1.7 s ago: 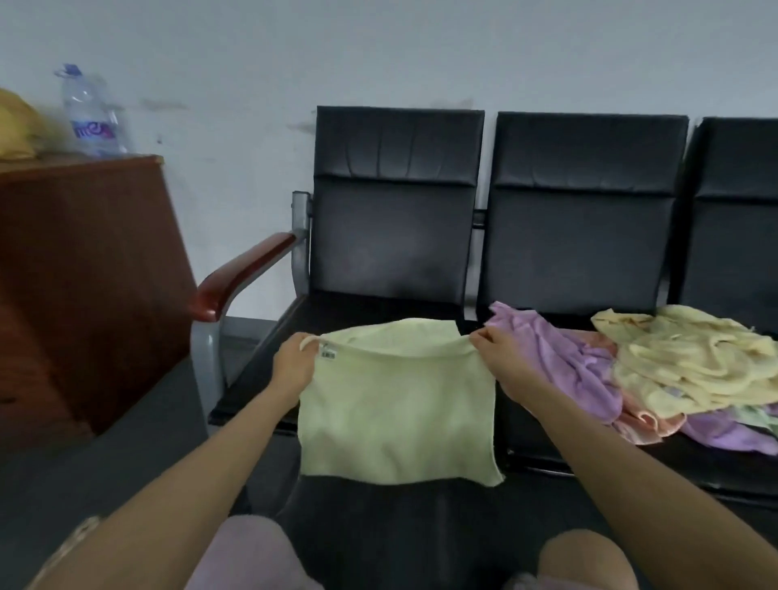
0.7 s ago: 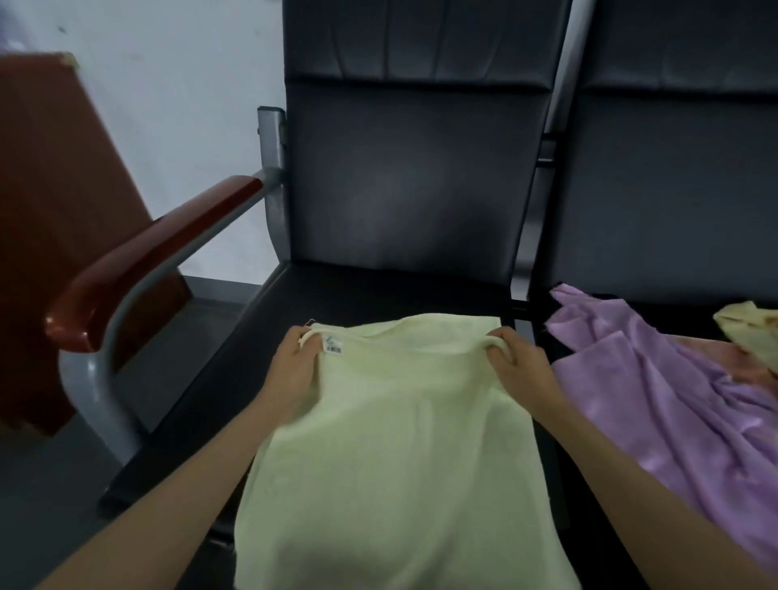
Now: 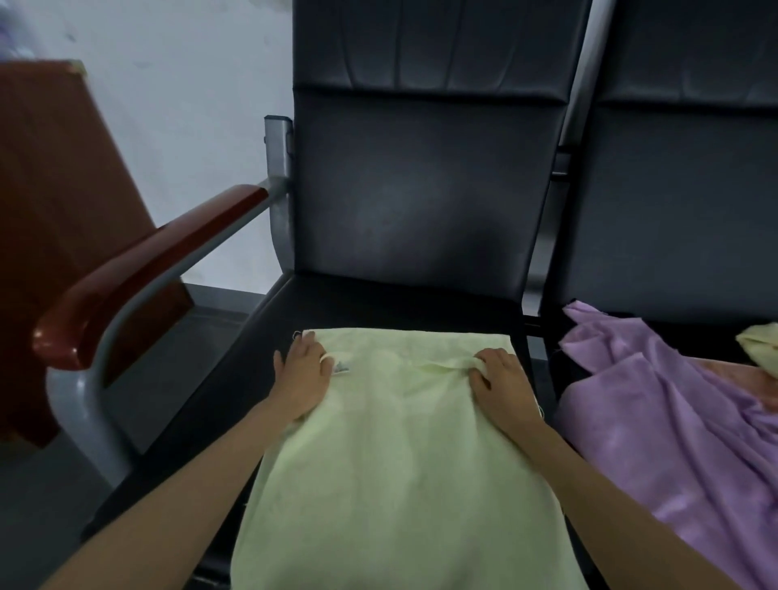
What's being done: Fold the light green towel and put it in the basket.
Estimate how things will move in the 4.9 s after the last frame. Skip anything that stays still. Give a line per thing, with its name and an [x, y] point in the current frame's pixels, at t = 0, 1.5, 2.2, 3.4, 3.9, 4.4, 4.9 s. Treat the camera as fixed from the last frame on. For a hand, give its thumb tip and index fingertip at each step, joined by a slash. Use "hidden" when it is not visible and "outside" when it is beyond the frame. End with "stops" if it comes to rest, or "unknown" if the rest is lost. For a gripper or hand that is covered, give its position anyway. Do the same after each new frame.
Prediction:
light green towel: [405, 460] [410, 470] [421, 576] outside outside [434, 328] outside
left hand: [325, 354]/[323, 352] [329, 354]/[320, 344] [261, 398]/[259, 408] [181, 344]/[186, 345] [52, 224]/[35, 231] [145, 198]/[156, 198] [226, 505]/[222, 518]
right hand: [476, 373]/[476, 364] [494, 358]/[496, 341] [575, 471]/[576, 460] [748, 504]/[772, 474] outside [769, 222]/[739, 208] [593, 560]/[580, 558]

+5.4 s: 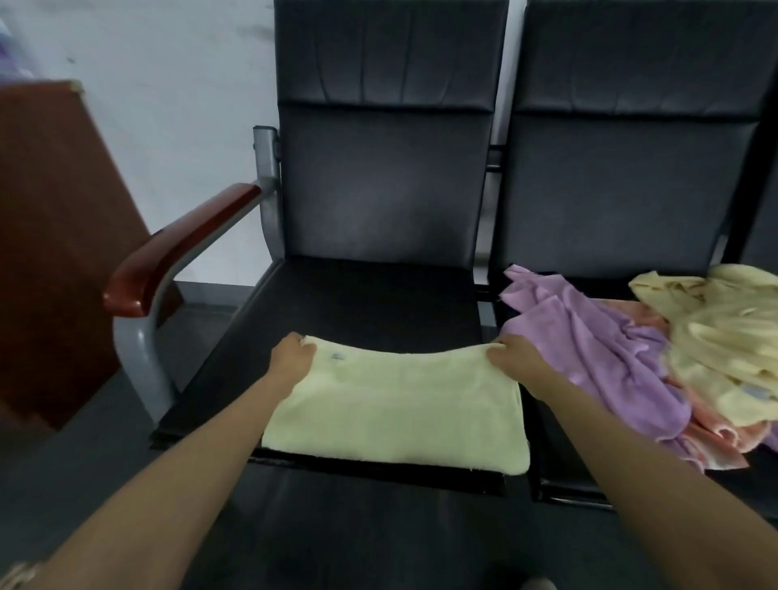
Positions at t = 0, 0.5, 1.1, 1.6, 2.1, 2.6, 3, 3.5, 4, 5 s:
light green towel: [401, 406] [387, 406] [350, 405] [363, 410] [368, 411] [373, 414] [372, 412] [370, 414] [388, 411] [397, 386]
left hand: [309, 346]/[306, 347] [370, 391]/[359, 364] [267, 386]/[264, 361] [259, 373]/[249, 364] [372, 348]/[385, 323] [431, 383]/[427, 371] [343, 389]/[340, 365] [345, 389]/[339, 364] [360, 390]/[352, 364] [353, 356]/[336, 355]
right hand: [491, 352]/[486, 352] [395, 390]/[392, 365] [398, 391]/[400, 361] [409, 410]/[408, 370] [353, 426]/[356, 383] [434, 407]/[422, 398] [411, 381]/[430, 403] [412, 418]/[429, 396] [384, 390]/[391, 359] [432, 348]/[449, 348]

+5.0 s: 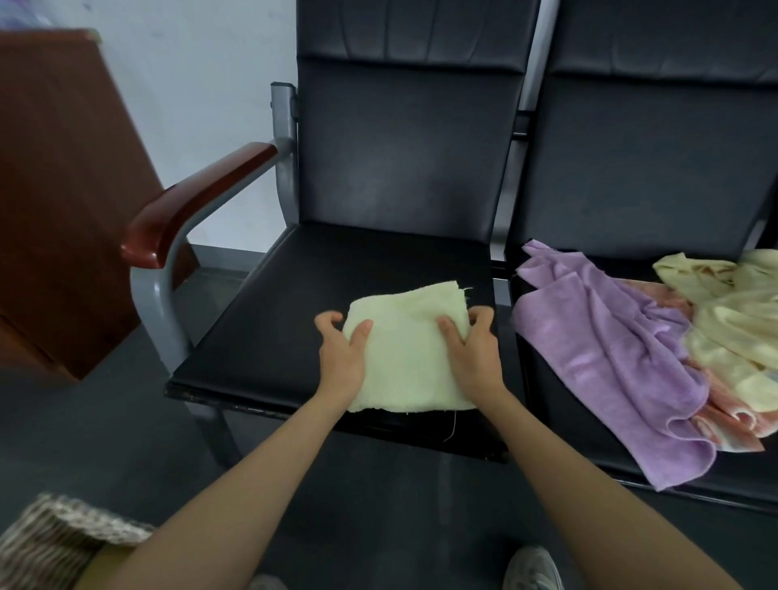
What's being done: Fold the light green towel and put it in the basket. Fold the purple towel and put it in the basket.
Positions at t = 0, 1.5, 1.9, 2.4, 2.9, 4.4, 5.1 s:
light green towel: [407, 350] [437, 328] [404, 311] [146, 427] outside outside hidden
left hand: [364, 318]/[347, 316] [398, 322]/[385, 308] [348, 293]/[340, 279] [101, 434]/[99, 425] outside outside [128, 493]/[123, 462]
right hand: [445, 315]/[462, 316] [481, 318]/[483, 308] [460, 294]/[468, 247] [201, 375]/[174, 368] outside/[57, 530] outside [175, 443]/[179, 396]

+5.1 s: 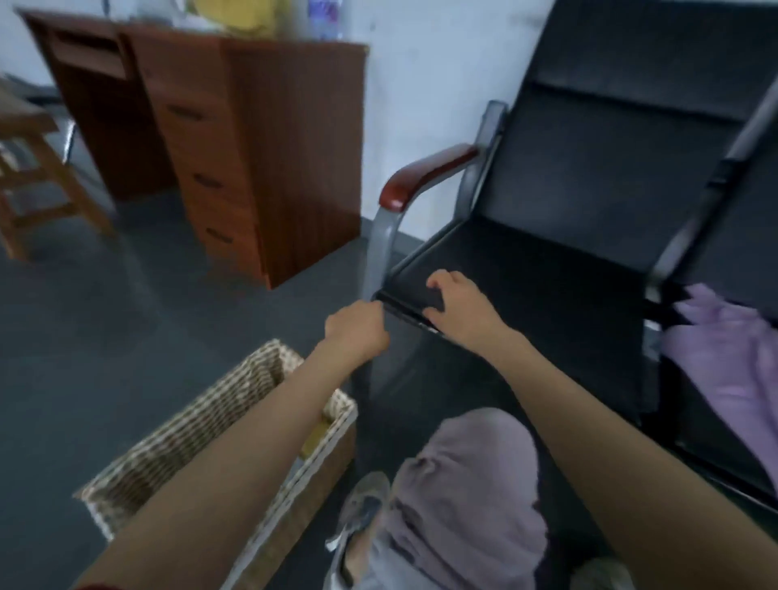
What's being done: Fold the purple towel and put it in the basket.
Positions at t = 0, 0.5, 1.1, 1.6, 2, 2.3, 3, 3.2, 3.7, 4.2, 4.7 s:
purple towel: [732, 362] [732, 362] [732, 362] [766, 351] [605, 318] [538, 332] [542, 310] [523, 333] [524, 348] [536, 320] [506, 305]
left hand: [387, 329]/[379, 315] [707, 315]/[700, 299] [771, 433]/[753, 406] [713, 314]/[711, 321] [524, 237]/[528, 239] [510, 304]/[508, 290] [515, 283]/[516, 291] [490, 280]/[493, 274] [520, 335]/[521, 333] [546, 277]/[543, 284] [503, 298]/[482, 291]
right hand: [425, 308]/[429, 284] outside outside outside [636, 277]/[637, 280] [572, 323]/[564, 319] [620, 310]/[612, 311] [567, 323]/[555, 303] [602, 396]/[601, 386] [657, 293]/[651, 295] [531, 325]/[533, 330]

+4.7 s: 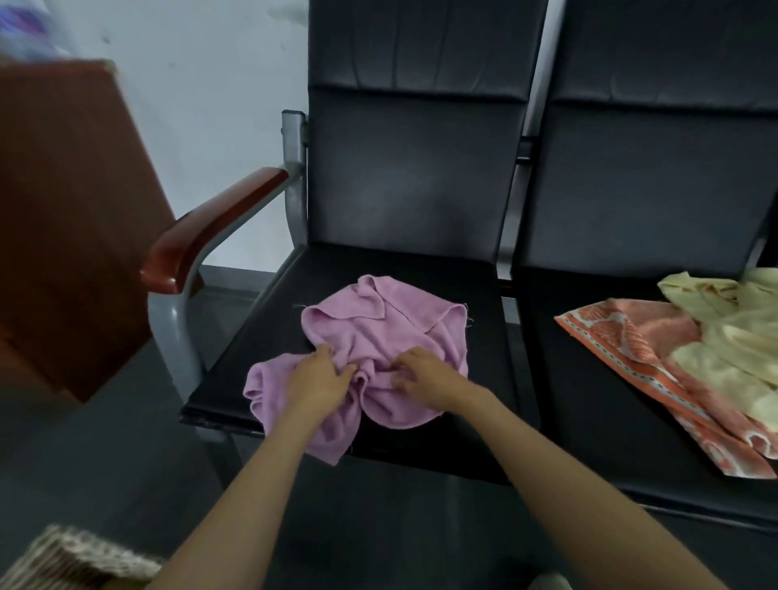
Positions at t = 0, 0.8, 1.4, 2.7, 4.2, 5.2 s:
purple towel: [365, 355] [430, 425] [431, 421] [419, 419] [406, 389] [404, 385]
left hand: [351, 360]/[327, 355] [347, 370]/[342, 362] [344, 312]/[335, 298] [395, 380]/[353, 343] [358, 370]/[365, 351] [354, 310]/[357, 298]
right hand: [392, 380]/[397, 384] [470, 372]/[479, 346] [494, 299]/[483, 304] [451, 344]/[456, 329] [454, 382]/[435, 340] [457, 325]/[447, 298]

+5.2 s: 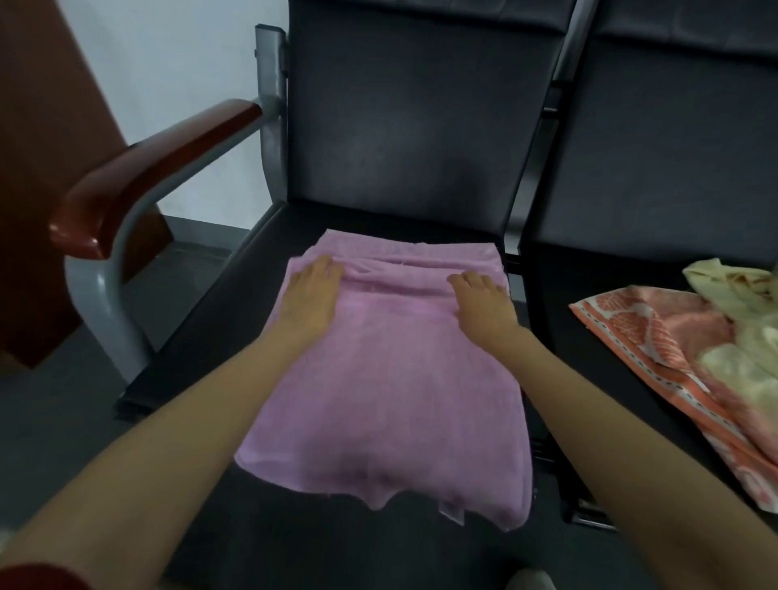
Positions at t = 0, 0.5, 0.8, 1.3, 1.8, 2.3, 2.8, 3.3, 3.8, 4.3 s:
purple towel: [391, 377] [389, 374] [389, 316] [390, 308] [443, 347] [445, 479] [421, 388] [406, 355] [399, 371] [419, 400]
left hand: [335, 288]/[340, 273] [351, 368]/[351, 323] [361, 310]/[361, 291] [302, 351]/[295, 355] [174, 203]/[211, 223] [95, 167]/[168, 166] [320, 240]/[317, 239] [345, 239]/[346, 240] [333, 269]/[330, 262] [269, 250]/[254, 256]
right hand: [459, 311]/[448, 277] [445, 382]/[437, 323] [443, 340]/[439, 315] [494, 356]/[485, 355] [772, 236]/[716, 226] outside [590, 258]/[577, 260] [501, 256]/[495, 260] [482, 282]/[481, 284] [573, 265]/[587, 267]

